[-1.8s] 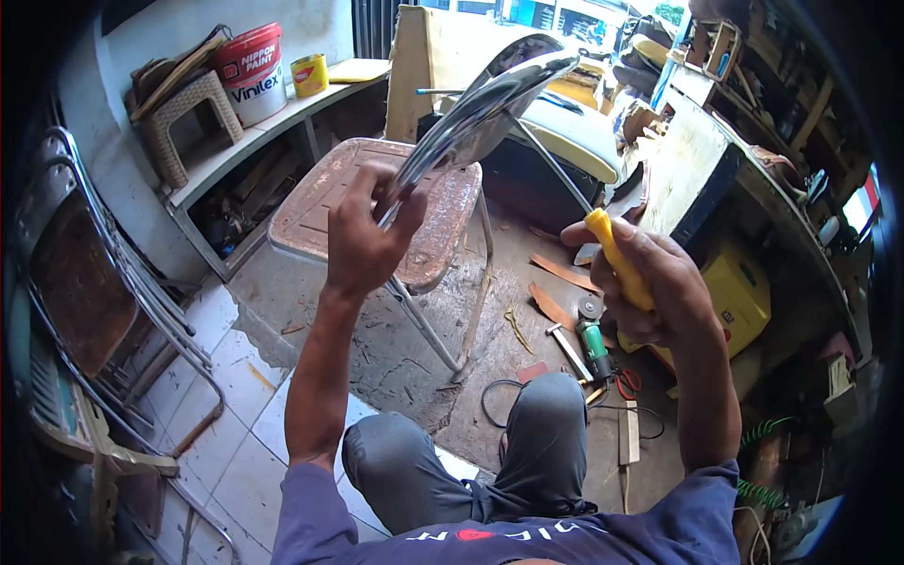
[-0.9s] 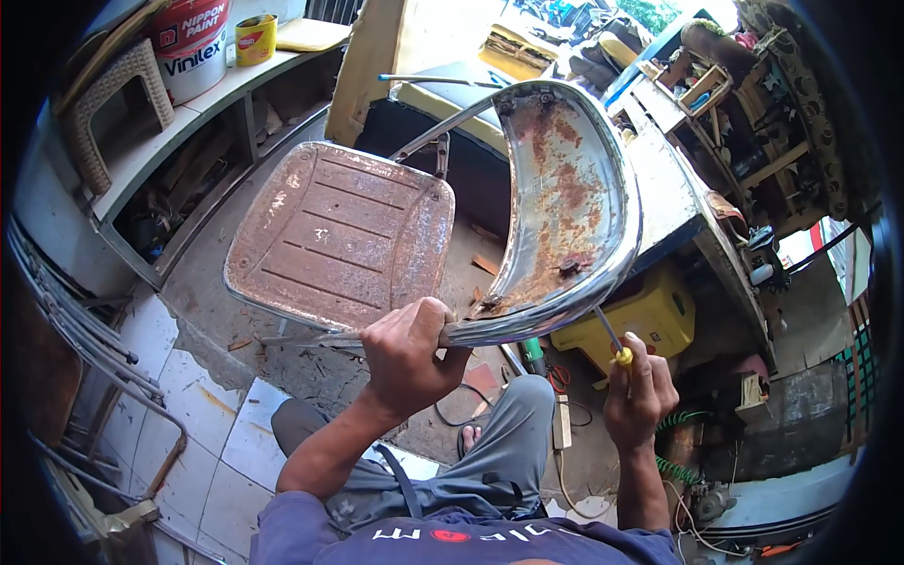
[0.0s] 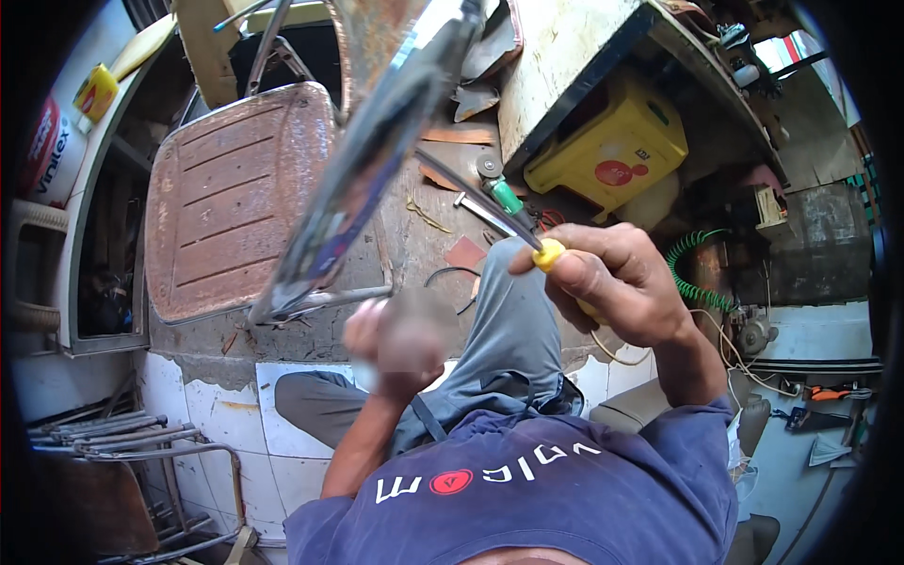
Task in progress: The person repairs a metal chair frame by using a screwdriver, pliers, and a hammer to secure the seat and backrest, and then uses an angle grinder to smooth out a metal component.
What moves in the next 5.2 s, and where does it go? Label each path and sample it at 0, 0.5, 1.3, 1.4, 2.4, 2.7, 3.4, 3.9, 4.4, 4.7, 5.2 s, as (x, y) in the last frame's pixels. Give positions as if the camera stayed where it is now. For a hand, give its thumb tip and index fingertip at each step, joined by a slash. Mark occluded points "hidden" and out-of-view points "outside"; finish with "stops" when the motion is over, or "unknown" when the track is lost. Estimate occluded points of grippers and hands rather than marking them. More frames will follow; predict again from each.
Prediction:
yellow-handled screwdriver: (547, 254) (564, 185) (536, 202) (587, 169) (589, 260) (578, 271) (556, 295) (562, 296) (561, 299) (559, 301) (561, 311)
red-handled pliers: hidden (502, 266) hidden hidden (477, 327) (467, 438) (294, 329) (304, 304) (299, 322) (302, 344) (304, 350)
left hand: (419, 327)/(403, 316) (488, 263)/(483, 254) (505, 259)/(499, 259) (512, 251)/(506, 251) (490, 340)/(490, 332) (505, 502)/(521, 454) (249, 463)/(269, 368) (249, 410)/(275, 345) (247, 403)/(268, 337) (254, 422)/(270, 364) (258, 439)/(258, 346)
right hand: (550, 282)/(528, 259) (562, 227)/(563, 182) (555, 191)/(551, 164) (575, 203)/(585, 156) (620, 247)/(557, 277) (579, 289)/(554, 245) (571, 302)/(537, 329) (588, 283)/(530, 330) (585, 286)/(534, 336) (584, 285)/(542, 341) (569, 283)/(584, 355)

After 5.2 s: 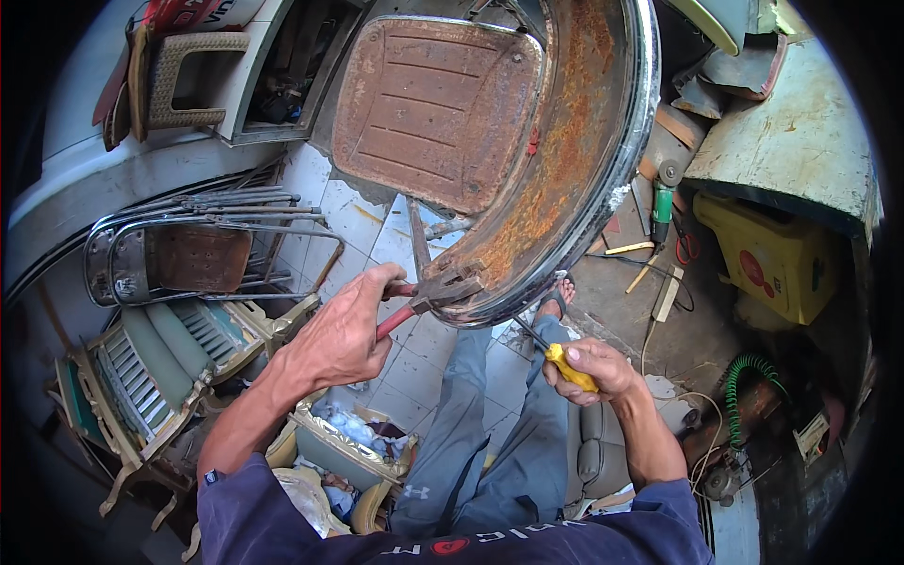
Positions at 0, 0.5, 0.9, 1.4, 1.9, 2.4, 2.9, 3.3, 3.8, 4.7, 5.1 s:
yellow-handled screwdriver: (555, 353) (546, 354) (545, 358) (549, 351) (543, 336) (540, 314) (544, 349) (547, 352) (546, 355) (550, 353) (554, 343)
red-handled pliers: (424, 297) (425, 298) (425, 297) (427, 289) (432, 278) (427, 287) (434, 249) (451, 248) (465, 243) (458, 259) (453, 256)
left hand: (383, 322)/(403, 288) (391, 322)/(410, 293) (381, 321)/(415, 287) (382, 317)/(416, 283) (385, 309)/(406, 288) (383, 337)/(390, 308) (387, 266)/(430, 240) (429, 244)/(467, 217) (452, 243)/(481, 210) (438, 261)/(457, 231) (421, 252)/(460, 226)
right hand: (567, 348)/(547, 380) (536, 363)/(544, 375) (549, 360)/(564, 386) (532, 366)/(536, 370) (534, 347)/(537, 344) (537, 323)/(544, 320) (562, 357)/(533, 360) (551, 367)/(545, 377) (552, 373)/(558, 379) (555, 357)/(550, 371) (526, 365)/(564, 371)

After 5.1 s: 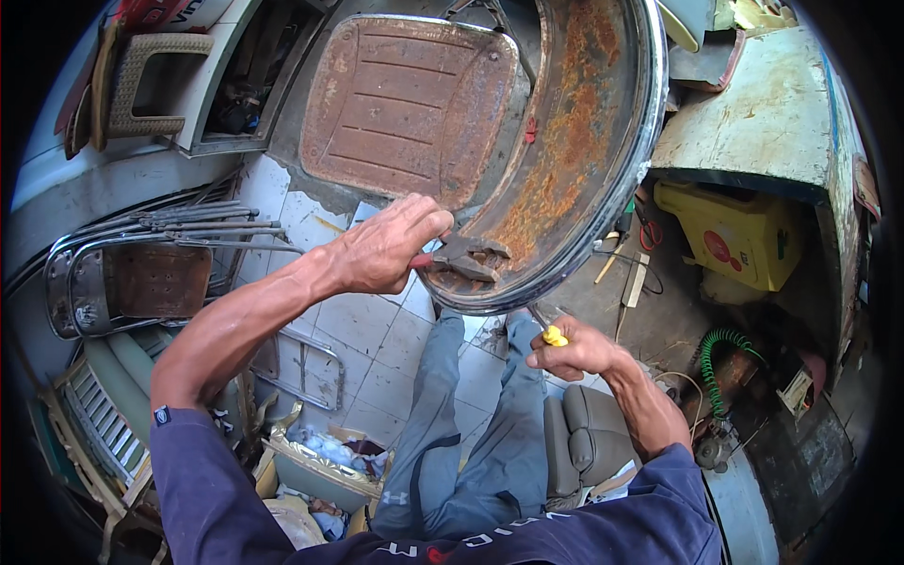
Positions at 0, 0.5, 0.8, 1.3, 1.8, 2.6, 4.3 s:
yellow-handled screwdriver: (552, 335) (558, 338) (562, 333) (576, 322) (576, 332) (557, 369) (465, 344)
red-handled pliers: (445, 257) (451, 259) (450, 259) (433, 289) (411, 265) (391, 281) hidden
left hand: (409, 256)/(453, 225) (415, 259)/(451, 233) (418, 260)/(451, 234) (379, 330)/(393, 306) (390, 341)/(424, 294) (367, 346)/(387, 301) (297, 272)/(320, 254)
right hand: (527, 360)/(565, 362) (539, 351)/(550, 361) (545, 344)/(552, 348) (567, 324)/(581, 330) (559, 339)/(571, 343) (537, 380)/(555, 385) (468, 358)/(459, 349)

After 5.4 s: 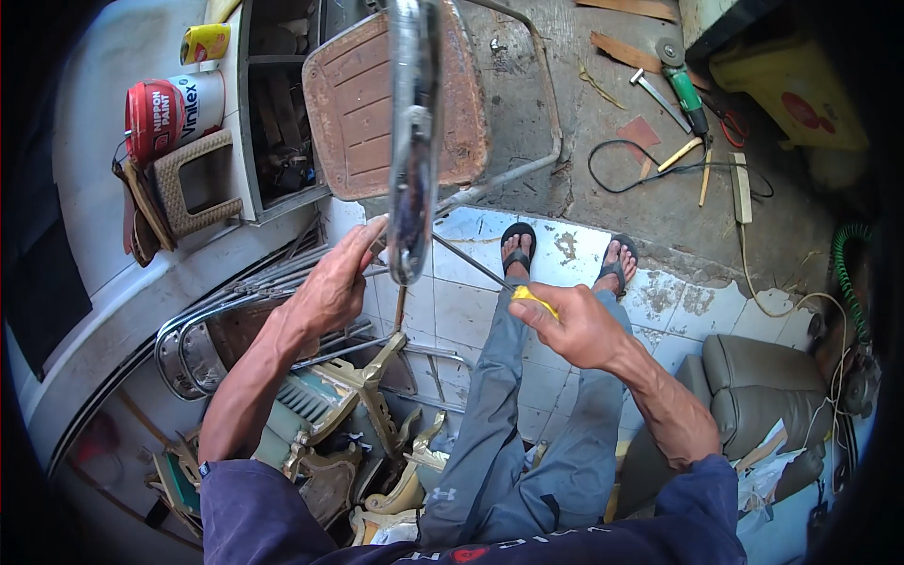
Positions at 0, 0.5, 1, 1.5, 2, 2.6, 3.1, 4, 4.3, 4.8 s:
yellow-handled screwdriver: (521, 294) (571, 284) (562, 295) (560, 294) (563, 294) (561, 298) (565, 311) (578, 304) (582, 303) (585, 288)
red-handled pliers: (377, 244) (426, 226) (419, 235) (417, 227) (423, 227) (422, 229) (436, 220) (440, 226) (443, 224) (437, 231)
left hand: (359, 261)/(390, 220) (397, 260)/(420, 224) (389, 255)/(404, 207) (398, 238)/(401, 191) (407, 238)/(413, 193) (407, 246)/(411, 202) (421, 223)/(432, 185) (424, 235)/(435, 202) (416, 231)/(435, 198) (417, 244)/(424, 216)
right hand: (515, 305)/(530, 319) (552, 298)/(566, 304) (536, 328)/(561, 338) (540, 324)/(566, 335) (542, 325)/(571, 328) (542, 337)/(579, 333) (559, 344)/(586, 326) (547, 322)/(564, 326) (554, 311)/(565, 316) (565, 282)/(571, 282)

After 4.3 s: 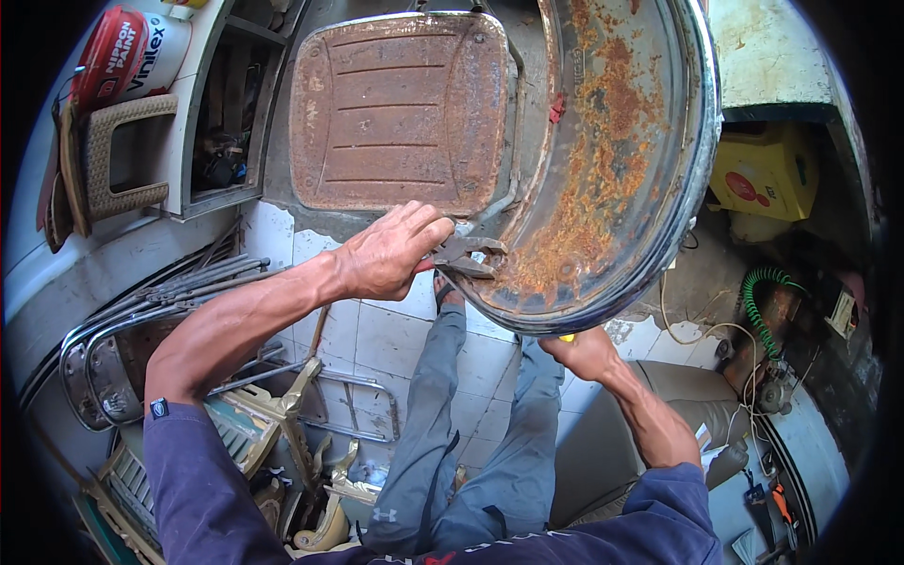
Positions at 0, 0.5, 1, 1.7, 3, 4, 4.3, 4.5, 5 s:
yellow-handled screwdriver: (566, 338) (566, 325) (571, 315) (560, 329) (835, 457) (673, 461) (796, 286) (799, 237) (765, 72)
red-handled pliers: (449, 256) (443, 265) (440, 274) (446, 222) (363, 395) (584, 527) (784, 340) (799, 284) (747, 122)
left hand: (410, 258)/(452, 228) (416, 273)/(436, 245) (409, 290)/(420, 262) (424, 218)/(457, 192) (365, 421)/(372, 403) (556, 541)/(584, 489) (465, 365)/(464, 340) (450, 323)/(445, 302) (322, 173)/(340, 167)
right hand: (542, 346)/(548, 349) (548, 319)/(551, 319) (559, 320)/(568, 318) (539, 357)/(561, 357) (752, 449)/(812, 368) (581, 483)/(622, 466) (747, 337)/(763, 328) (759, 292)/(773, 280) (703, 116)/(743, 84)

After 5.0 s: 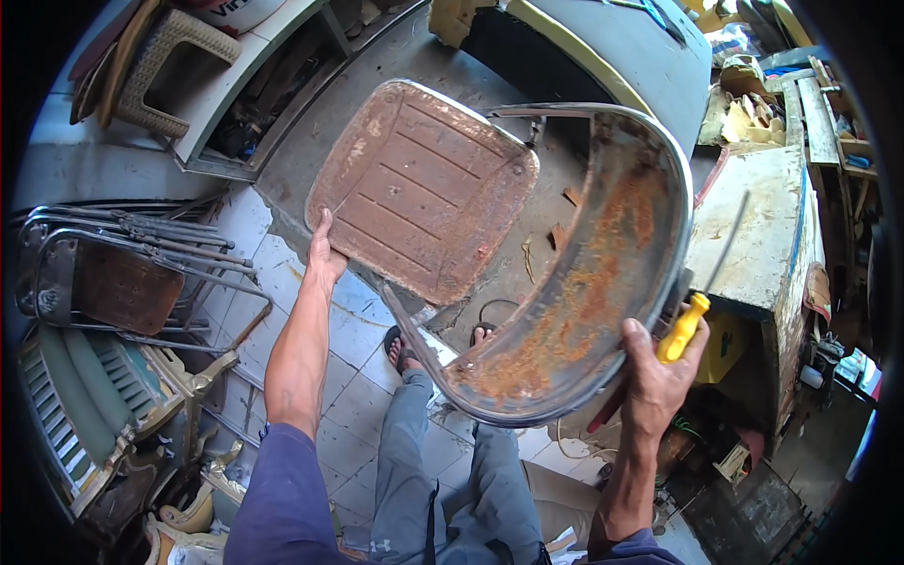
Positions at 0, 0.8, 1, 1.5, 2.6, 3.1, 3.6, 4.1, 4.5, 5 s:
rusty metal folding chair: (421, 191) (353, 170) (364, 188) (362, 184) (376, 226) (382, 230) (408, 228) (438, 249) stops
yellow-handled screwdriver: (698, 304) (536, 244) (541, 254) (539, 290) (546, 293) stops
red-handled pliers: (653, 346) (524, 273) (534, 269) (534, 284) (542, 290) stops
nippers with pale yellow handles: (557, 344) (557, 344) (557, 344) (557, 344) (562, 359) (591, 359) (638, 366) (507, 317) (502, 311) (506, 321)
left hand: (326, 208)/(341, 206) (321, 200)/(313, 182) (342, 218)/(336, 202) (336, 253)/(327, 237) (366, 279)/(366, 270) (384, 285)/(380, 281) (414, 288)/(403, 281) (431, 303)/(433, 290) (435, 304)/(435, 291) (440, 308)/(439, 293)
right hand: (635, 320)/(681, 300) (516, 263)/(528, 253) (531, 268)/(542, 260) (541, 307)/(550, 297) (558, 376)/(562, 375) (581, 381)/(585, 375) (632, 362)/(649, 360) (522, 324)/(515, 319) (519, 312)/(514, 309) (518, 326)/(513, 321)

